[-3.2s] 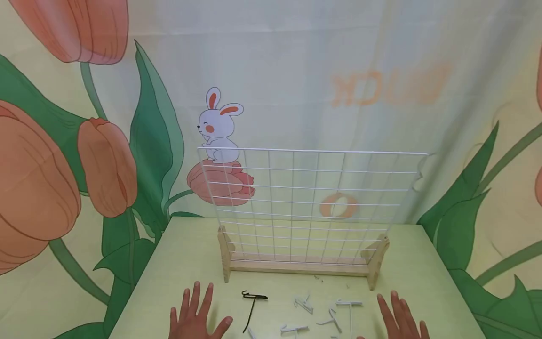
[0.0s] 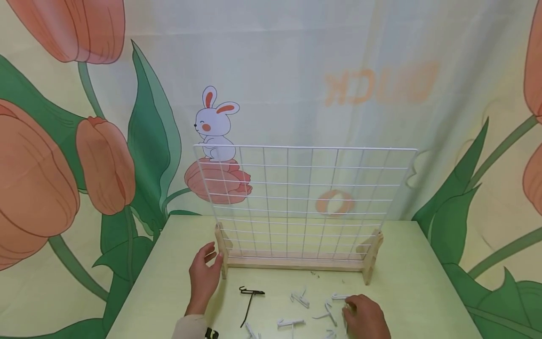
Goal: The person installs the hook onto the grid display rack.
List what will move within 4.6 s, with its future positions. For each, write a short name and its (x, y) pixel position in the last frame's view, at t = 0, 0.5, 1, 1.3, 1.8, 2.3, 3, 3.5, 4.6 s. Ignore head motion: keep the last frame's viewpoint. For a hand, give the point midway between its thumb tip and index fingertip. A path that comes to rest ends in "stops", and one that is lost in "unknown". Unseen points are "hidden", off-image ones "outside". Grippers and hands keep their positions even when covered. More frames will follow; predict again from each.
white metal display hook: (343, 299) (343, 300) (343, 300) (343, 300) (346, 299) (349, 294) (352, 274) (352, 265) (350, 223)
right hand: (338, 295) (339, 296) (338, 297) (341, 298) (344, 296) (345, 292) (349, 273) (350, 262) (349, 223)

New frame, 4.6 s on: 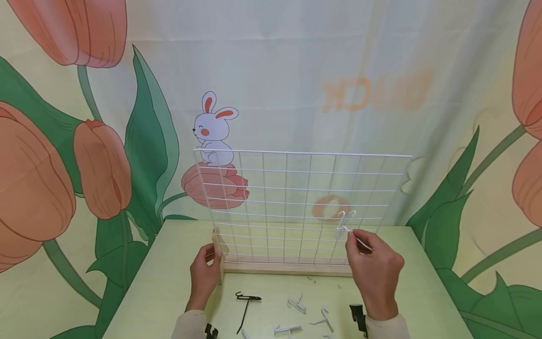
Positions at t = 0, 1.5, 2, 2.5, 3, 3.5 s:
white metal display hook: (347, 227) (343, 200) (342, 205) stops
right hand: (346, 227) (340, 201) (337, 205) (337, 209) (342, 220) (345, 245)

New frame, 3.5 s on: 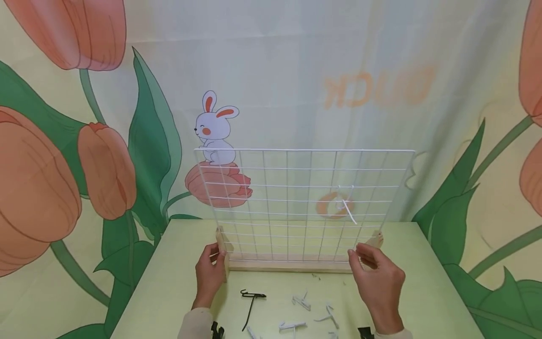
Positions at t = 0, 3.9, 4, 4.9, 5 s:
white metal display hook: hidden hidden (330, 332) (332, 302) (332, 298)

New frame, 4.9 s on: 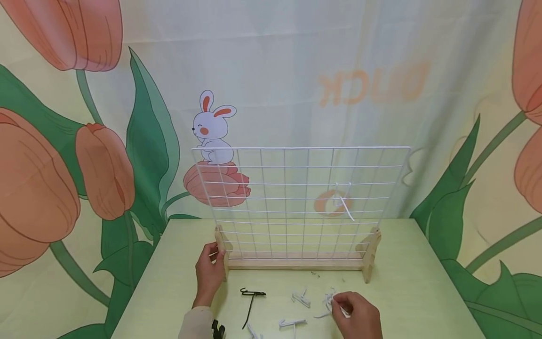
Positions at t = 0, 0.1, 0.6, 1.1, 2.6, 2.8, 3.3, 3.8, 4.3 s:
white metal display hook: (331, 299) (331, 295) (328, 286) (329, 283) (315, 233) (315, 227) (319, 220) (318, 222) (318, 224)
right hand: (328, 291) (327, 288) (327, 278) (326, 274) (312, 226) (312, 220) (314, 215) (313, 218) (314, 221)

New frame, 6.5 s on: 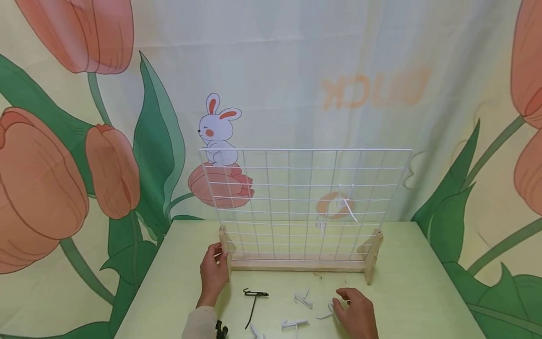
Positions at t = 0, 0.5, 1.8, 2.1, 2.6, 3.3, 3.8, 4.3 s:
right hand: (330, 285) (329, 296) (336, 299) (336, 297) (335, 293) (333, 303) (331, 307) (332, 308)

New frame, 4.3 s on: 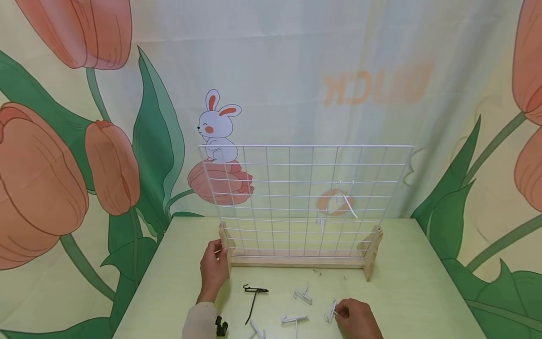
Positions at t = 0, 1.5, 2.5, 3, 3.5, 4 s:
white metal display hook: (333, 312) (328, 291) (321, 258) (313, 244) (306, 226) (304, 201)
right hand: (331, 304) (327, 281) (320, 250) (311, 237) (306, 221) (303, 196)

